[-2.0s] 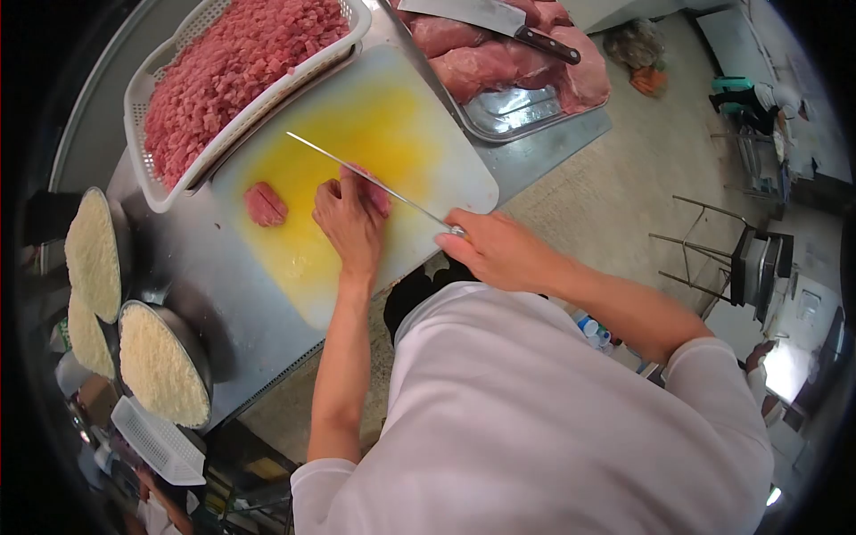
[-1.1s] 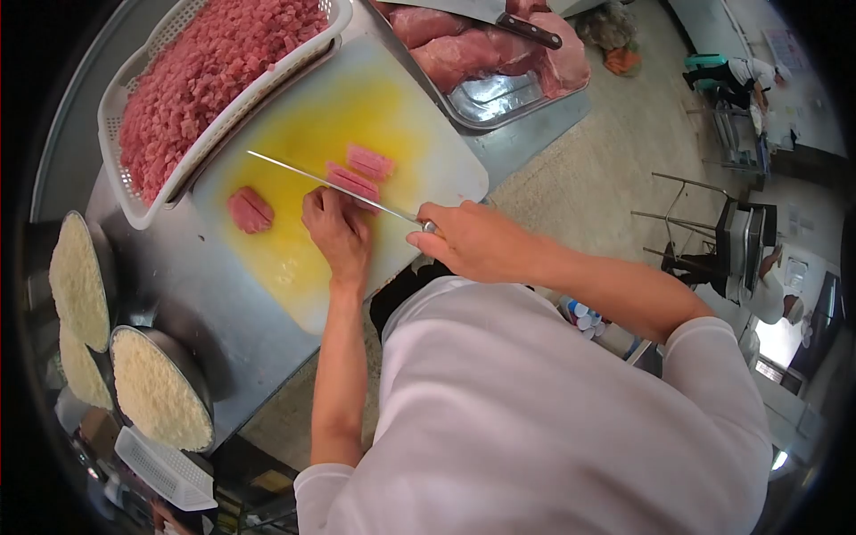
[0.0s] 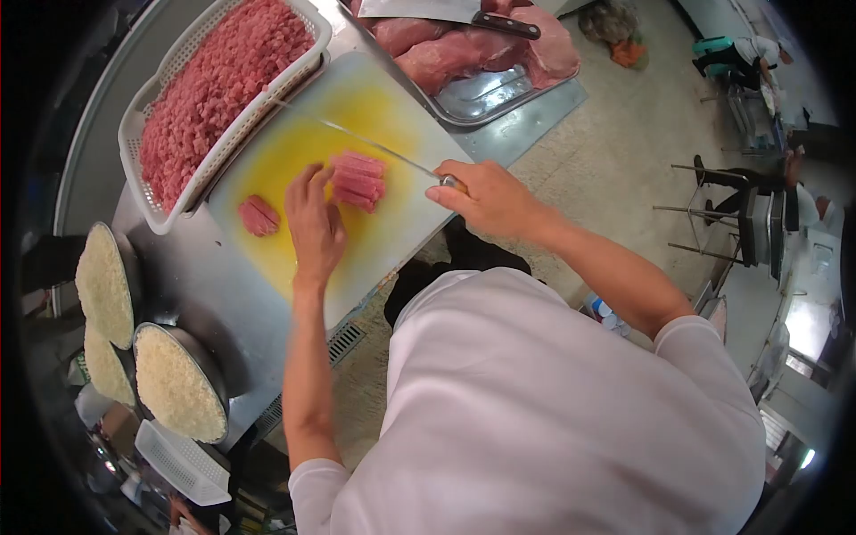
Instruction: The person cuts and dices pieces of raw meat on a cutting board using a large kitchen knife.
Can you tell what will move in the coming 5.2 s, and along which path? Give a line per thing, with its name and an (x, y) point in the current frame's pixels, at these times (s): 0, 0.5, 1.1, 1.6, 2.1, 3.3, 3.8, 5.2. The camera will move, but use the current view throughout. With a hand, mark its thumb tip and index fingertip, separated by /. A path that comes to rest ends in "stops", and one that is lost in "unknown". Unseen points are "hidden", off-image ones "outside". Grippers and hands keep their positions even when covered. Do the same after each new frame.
cleaver with light wooden handle: (377, 146) (390, 159) (358, 160) (340, 153) (342, 165) (320, 183) (327, 193) (306, 192)
left hand: (334, 198)/(325, 170) (378, 178)/(332, 153) (348, 165)/(339, 159) (341, 166)/(332, 159) (334, 177)/(328, 166) (322, 193)/(320, 186) (323, 197)/(321, 189) (322, 212)/(318, 205)
right hand: (432, 192)/(445, 187) (430, 202)/(439, 193) (407, 193)/(420, 190) (388, 182)/(408, 182) (394, 202)/(410, 194) (372, 219)/(387, 204) (368, 229)/(386, 222) (343, 227)/(362, 223)

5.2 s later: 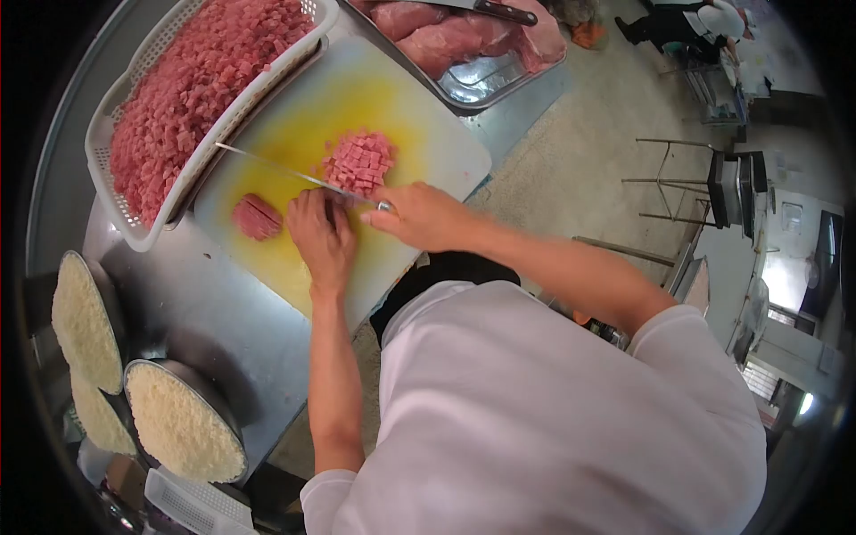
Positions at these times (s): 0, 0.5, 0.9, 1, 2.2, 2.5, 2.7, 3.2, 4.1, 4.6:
cleaver with light wooden handle: (318, 182) (329, 184) (340, 197) (365, 215) (405, 174) (404, 96) (434, 95) (457, 134) (428, 149) (429, 142)
larger portion of raw meat: (358, 165) (361, 166) (374, 168) (374, 168) (371, 140) (341, 31) (237, 20) hidden hidden hidden
left hand: (334, 205)/(330, 196) (347, 218)/(346, 210) (333, 216)/(324, 207) (332, 214)/(313, 206) (383, 138)/(351, 122) (337, 33)/(302, 24) (247, 4)/(233, 5) (290, 3)/(284, 1) (257, 222)/(238, 214) (260, 225)/(239, 199)
right hand: (367, 216)/(382, 212) (379, 223)/(397, 221) (399, 232)/(413, 225) (433, 255)/(440, 244) (438, 217)/(430, 223) (452, 153)/(436, 166) (490, 143)/(481, 155) (503, 181)/(486, 179) (475, 203)/(471, 188) (477, 201)/(466, 181)

